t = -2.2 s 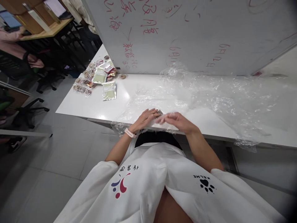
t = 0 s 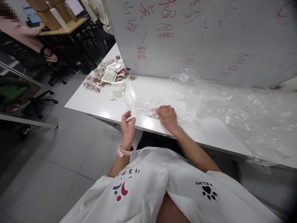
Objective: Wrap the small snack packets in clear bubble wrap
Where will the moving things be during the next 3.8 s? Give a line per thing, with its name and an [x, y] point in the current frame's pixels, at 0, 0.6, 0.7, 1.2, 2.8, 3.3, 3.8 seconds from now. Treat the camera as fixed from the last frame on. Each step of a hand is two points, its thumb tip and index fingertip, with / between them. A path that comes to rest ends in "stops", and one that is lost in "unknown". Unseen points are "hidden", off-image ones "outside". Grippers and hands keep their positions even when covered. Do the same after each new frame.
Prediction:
small brown snack packet: [155, 113] [163, 119] [165, 120] [159, 122] [181, 113] hidden hidden
clear bubble wrap sheet: [153, 108] [173, 113] [175, 114] [158, 112] [181, 112] hidden hidden
left hand: [133, 116]/[130, 111] [162, 122]/[165, 114] [161, 123]/[166, 116] [160, 125]/[163, 122] [180, 115]/[175, 109] [161, 119]/[162, 115] [161, 119]/[163, 115]
right hand: [158, 112]/[155, 110] [168, 124]/[163, 121] [179, 129]/[175, 126] [159, 127]/[156, 116] [180, 119]/[180, 110] unknown

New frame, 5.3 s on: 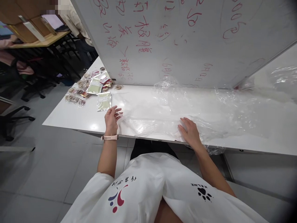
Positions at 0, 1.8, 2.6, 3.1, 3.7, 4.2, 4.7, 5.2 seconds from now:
green and silver foil packets: [104, 102] hidden [149, 125] [146, 117] [144, 116] [145, 116] [145, 115] [155, 127]
clear bubble wrap sheet: [155, 121] [145, 117] [151, 115] [151, 118] [147, 120] [145, 119] [148, 124] [148, 125]
right hand: [180, 126]/[180, 119] [147, 124]/[146, 116] [159, 96]/[157, 97] [170, 124]/[166, 124] [171, 118]/[166, 118] [164, 125]/[165, 127] [166, 158]/[162, 153] [170, 148]/[170, 150]

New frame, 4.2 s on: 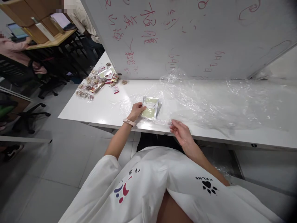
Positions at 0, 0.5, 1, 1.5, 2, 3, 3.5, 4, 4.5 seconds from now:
green and silver foil packets: [150, 108] [150, 107] [160, 120] [160, 123] [158, 121] [156, 109] [152, 114] [151, 105] [154, 103]
clear bubble wrap sheet: [151, 111] [154, 116] [154, 118] [152, 114] [152, 112] [151, 106] [148, 109] [149, 106] [149, 105]
left hand: [148, 106]/[144, 108] [148, 106]/[144, 107] [158, 115]/[160, 113] [160, 118]/[162, 116] [154, 128]/[150, 126] [148, 106]/[145, 107] [150, 115]/[149, 108] [148, 101]/[146, 105] [140, 109]/[140, 108]
right hand: [170, 116]/[171, 119] [171, 149]/[168, 144] [175, 139]/[176, 142] [161, 131]/[158, 127] [159, 130]/[156, 120] [159, 101]/[159, 98] [155, 117]/[153, 111] [154, 102]/[152, 98] [152, 110]/[150, 102]

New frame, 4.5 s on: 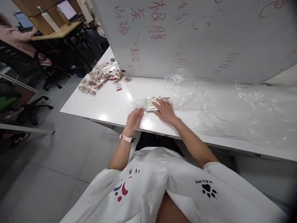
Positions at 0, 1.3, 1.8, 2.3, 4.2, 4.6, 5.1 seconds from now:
green and silver foil packets: [157, 104] [159, 106] [159, 108] [154, 108] [271, 89] [275, 90] [275, 90]
clear bubble wrap sheet: [151, 107] [160, 104] [159, 108] [155, 108] [273, 88] [276, 90] [276, 90]
large clear bubble wrap sheets: [241, 113] [241, 113] [241, 113] [241, 113] [241, 113] [249, 110] [234, 121]
left hand: [142, 109]/[142, 109] [156, 113]/[158, 101] [160, 101]/[156, 103] [151, 102]/[151, 102] [152, 116]/[155, 114] [153, 116]/[154, 115] [160, 98]/[158, 89]
right hand: [154, 111]/[153, 103] [160, 111]/[155, 105] [162, 102]/[162, 98] [154, 113]/[157, 102] [283, 78]/outside [207, 107]/[206, 98] [188, 120]/[184, 112]

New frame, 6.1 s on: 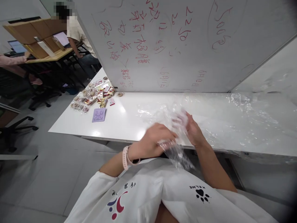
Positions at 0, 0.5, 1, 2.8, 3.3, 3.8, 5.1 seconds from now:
crumpled clear bubble wrap sheet: [171, 133] [177, 143] [180, 138] [147, 134] [162, 136] [160, 132] [147, 123]
left hand: [173, 142]/[174, 144] [181, 166]/[183, 168] [160, 126]/[160, 122] unknown
right hand: [190, 116]/[182, 107] [188, 122]/[188, 116] [191, 130]/[184, 128] [171, 106]/[170, 101] [186, 126]/[192, 120] [176, 127]/[182, 118] [158, 127]/[156, 121]

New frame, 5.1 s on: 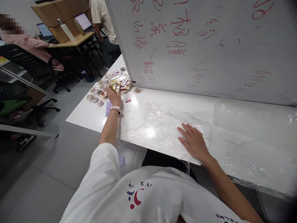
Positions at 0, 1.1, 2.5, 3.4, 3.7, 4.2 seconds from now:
crumpled clear bubble wrap sheet: [165, 129] [177, 135] [175, 134] [182, 133] [181, 133] [182, 129]
gold foil snack packet: [116, 86] [192, 145] [186, 143] [196, 143] [195, 144] [187, 140]
left hand: [116, 93]/[111, 86] [189, 155]/[190, 136] [176, 145]/[176, 146] [193, 155]/[190, 138] [186, 145]/[188, 141] [181, 136]/[181, 140]
right hand: [180, 138]/[177, 129] [198, 149]/[198, 134] [193, 125]/[192, 123] [206, 143]/[203, 138] [206, 135]/[205, 136] [198, 143]/[190, 136]

